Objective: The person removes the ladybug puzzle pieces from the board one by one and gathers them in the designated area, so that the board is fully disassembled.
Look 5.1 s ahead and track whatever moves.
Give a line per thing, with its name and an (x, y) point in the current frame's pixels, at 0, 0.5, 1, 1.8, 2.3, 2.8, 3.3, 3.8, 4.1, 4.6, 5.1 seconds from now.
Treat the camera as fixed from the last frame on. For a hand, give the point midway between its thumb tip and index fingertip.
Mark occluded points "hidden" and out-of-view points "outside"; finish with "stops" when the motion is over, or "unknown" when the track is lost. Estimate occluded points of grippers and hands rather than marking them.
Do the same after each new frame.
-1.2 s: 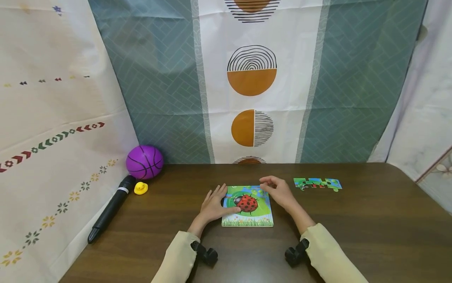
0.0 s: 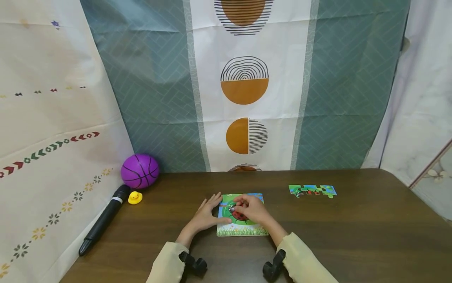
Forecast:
green puzzle piece with ladybug head: (227, 211) (227, 211) (227, 211) (228, 210) (228, 207) (243, 190) (294, 195) (300, 199) stops
right hand: (231, 206) (230, 208) (229, 212) (230, 208) (231, 205) (246, 190) (293, 191) (300, 196) stops

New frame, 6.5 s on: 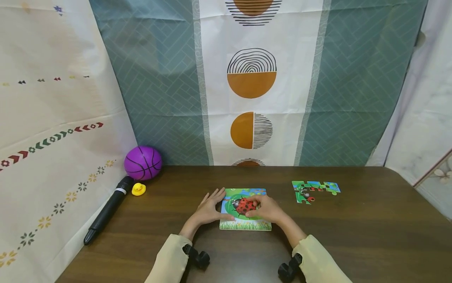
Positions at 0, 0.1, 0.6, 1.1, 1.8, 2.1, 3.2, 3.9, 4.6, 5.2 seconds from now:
red black-spotted puzzle piece: (245, 206) (245, 206) (245, 206) (245, 206) (247, 204) (246, 202) (308, 192) (324, 198) (320, 197) (315, 197)
right hand: (244, 208) (244, 208) (244, 209) (245, 207) (245, 208) (245, 205) (308, 187) (324, 194) (323, 194) (306, 190)

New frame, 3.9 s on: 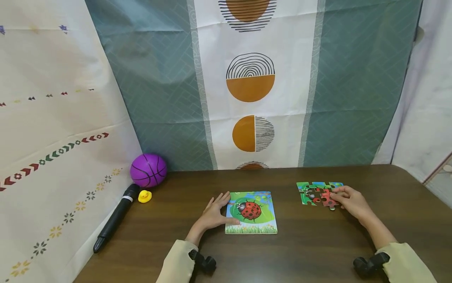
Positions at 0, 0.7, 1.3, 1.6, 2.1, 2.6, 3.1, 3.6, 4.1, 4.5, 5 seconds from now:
red black-spotted puzzle piece: (328, 199) (325, 198) (319, 198) (324, 198) stops
right hand: (328, 194) (328, 195) (309, 191) (276, 202) (264, 210) (264, 211) (264, 209) (263, 212) (266, 213) stops

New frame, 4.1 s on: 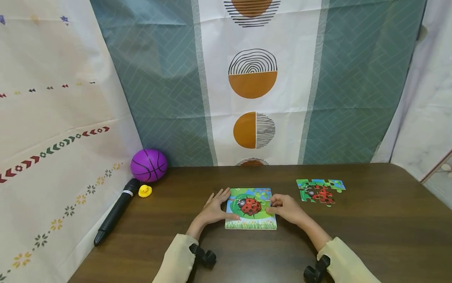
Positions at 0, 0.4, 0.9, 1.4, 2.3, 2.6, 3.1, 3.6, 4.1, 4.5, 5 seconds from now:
light green and red puzzle piece: (266, 205) (265, 205) (265, 205) (264, 204) (331, 193) (345, 192) (342, 194) (341, 195) stops
right hand: (266, 210) (265, 209) (266, 210) (266, 207) (331, 191) (349, 193) stops

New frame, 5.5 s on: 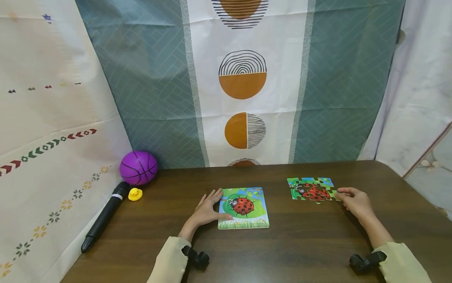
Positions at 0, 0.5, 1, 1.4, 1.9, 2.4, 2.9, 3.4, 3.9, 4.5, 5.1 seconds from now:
white grassy corner puzzle piece: (227, 223) (227, 223) (227, 223) (227, 223) (227, 223) (227, 223) (228, 218) (229, 214) (228, 213) (243, 203) (296, 204)
right hand: (336, 192) (276, 193) (236, 203) (233, 210) (231, 216) (232, 217) (232, 216) (232, 213) (232, 209) (246, 198) (298, 199)

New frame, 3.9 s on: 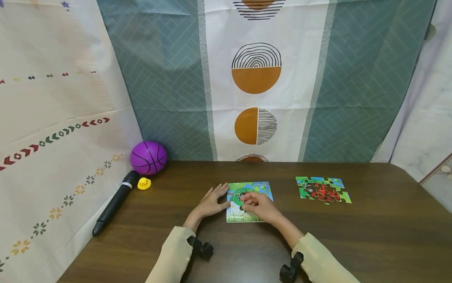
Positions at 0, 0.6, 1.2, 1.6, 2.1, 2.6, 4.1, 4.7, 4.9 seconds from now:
white grassy corner puzzle piece: (236, 208) (251, 199) (305, 204) (311, 206) stops
right hand: (239, 204) (253, 194) (306, 198) (313, 201) (313, 202) (314, 204) (252, 203) (250, 211) (251, 212)

